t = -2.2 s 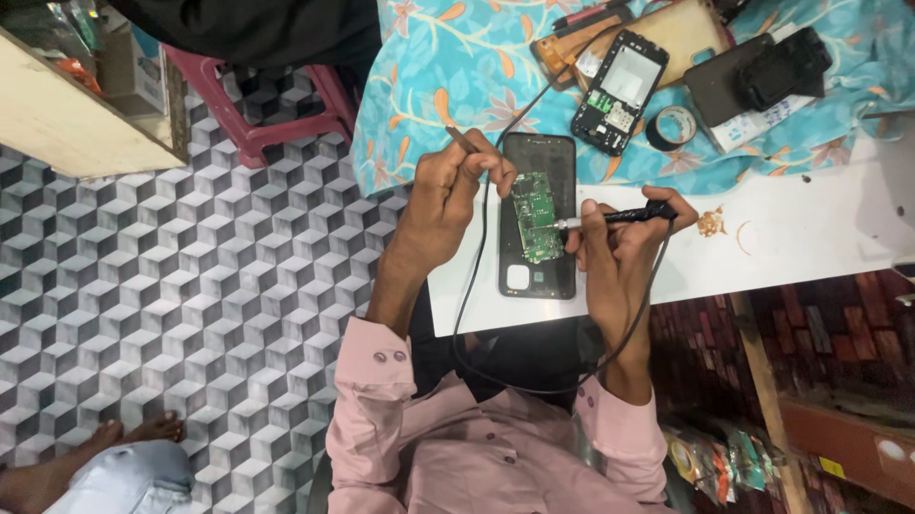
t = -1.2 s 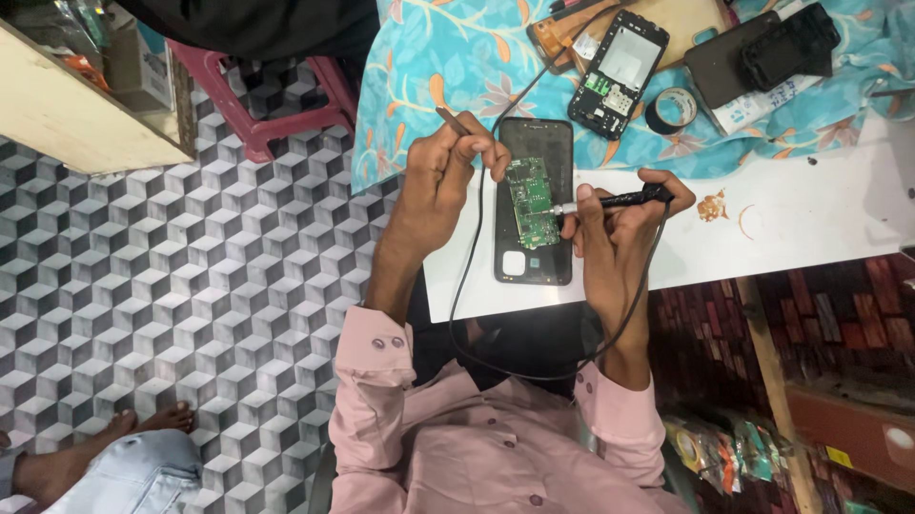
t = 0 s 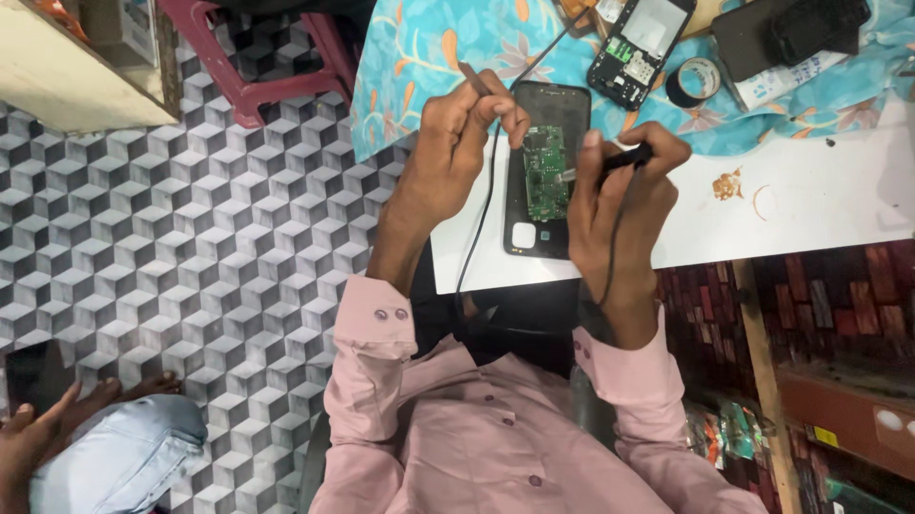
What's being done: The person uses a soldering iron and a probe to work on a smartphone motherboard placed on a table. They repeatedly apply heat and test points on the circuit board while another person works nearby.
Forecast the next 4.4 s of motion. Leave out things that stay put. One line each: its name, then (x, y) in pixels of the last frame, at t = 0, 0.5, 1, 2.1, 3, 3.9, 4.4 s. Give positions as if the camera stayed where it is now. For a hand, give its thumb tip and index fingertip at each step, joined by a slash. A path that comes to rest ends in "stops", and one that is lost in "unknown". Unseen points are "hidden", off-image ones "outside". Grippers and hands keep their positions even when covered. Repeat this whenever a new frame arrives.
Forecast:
black corded soldering iron: (612, 163) (625, 172) (632, 168) (633, 174) (632, 176) (643, 166) (640, 171)
thin metal probe tool: (482, 90) (484, 87) (479, 87) (524, 53) (529, 59) (544, 53) (545, 49)
left hand: (500, 98)/(507, 127) (498, 91)/(509, 121) (497, 93)/(507, 119) (547, 56)/(553, 67) (543, 72)/(554, 72) (562, 70)/(570, 73) (557, 57)/(568, 65)
right hand: (596, 133)/(626, 136) (583, 163)/(633, 163) (602, 152)/(670, 149) (601, 167)/(629, 179) (600, 165)/(645, 171) (614, 153)/(671, 147) (615, 153)/(661, 147)

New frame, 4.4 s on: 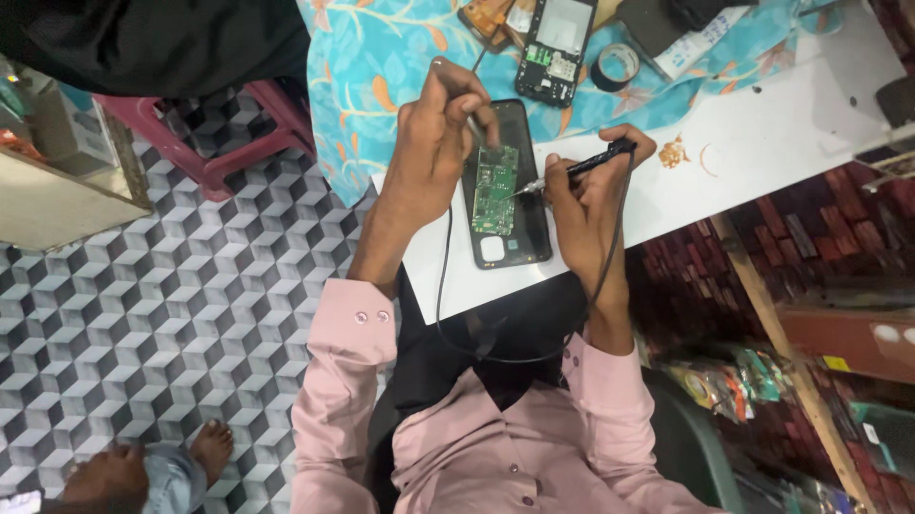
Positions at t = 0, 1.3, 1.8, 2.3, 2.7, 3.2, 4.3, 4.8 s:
black corded soldering iron: (578, 168) (562, 165) (560, 171) stops
thin metal probe tool: (455, 86) (451, 97) (450, 97) (446, 101) (442, 101) (449, 99) (442, 97) (438, 98)
left hand: (467, 90)/(480, 94) (470, 106)/(471, 110) (458, 105)/(469, 107) (460, 100)/(465, 117) (454, 102)/(462, 119) (463, 99)/(467, 126) stops
right hand: (550, 158)/(590, 143) (532, 162)/(582, 139) (532, 165)/(574, 140) (529, 171)/(533, 200) (532, 174)/(534, 207) (540, 175)/(547, 207) (531, 175)/(544, 205) (520, 177)/(538, 214)

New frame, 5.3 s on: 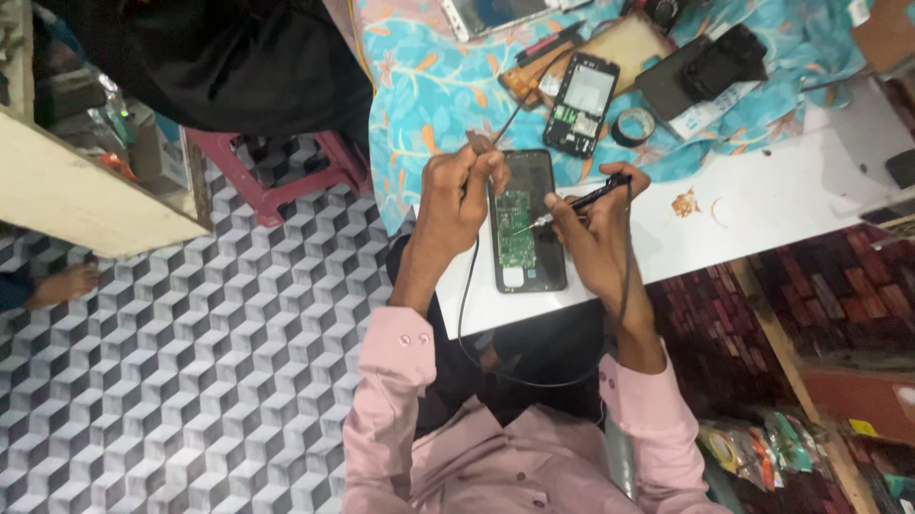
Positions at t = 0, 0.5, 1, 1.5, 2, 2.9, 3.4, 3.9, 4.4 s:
green circuit board: (515, 228) (509, 225) (509, 222) (508, 216) (510, 218) (514, 215) (516, 208) (517, 214) (520, 225)
left hand: (494, 149)/(496, 171) (487, 151)/(490, 176) (486, 152)/(491, 177) (491, 154)/(493, 179) (490, 157)/(495, 180) (489, 146)/(494, 166) (483, 141)/(485, 122) (484, 134)/(493, 155) (491, 145)/(502, 145)
right hand: (553, 202)/(594, 183) (548, 201)/(560, 222) (543, 199)/(557, 229) (551, 193)/(557, 238) (544, 198)/(558, 237) (557, 193)/(561, 235) (560, 188)/(563, 226) (559, 190)/(564, 224) (560, 191)/(568, 213)

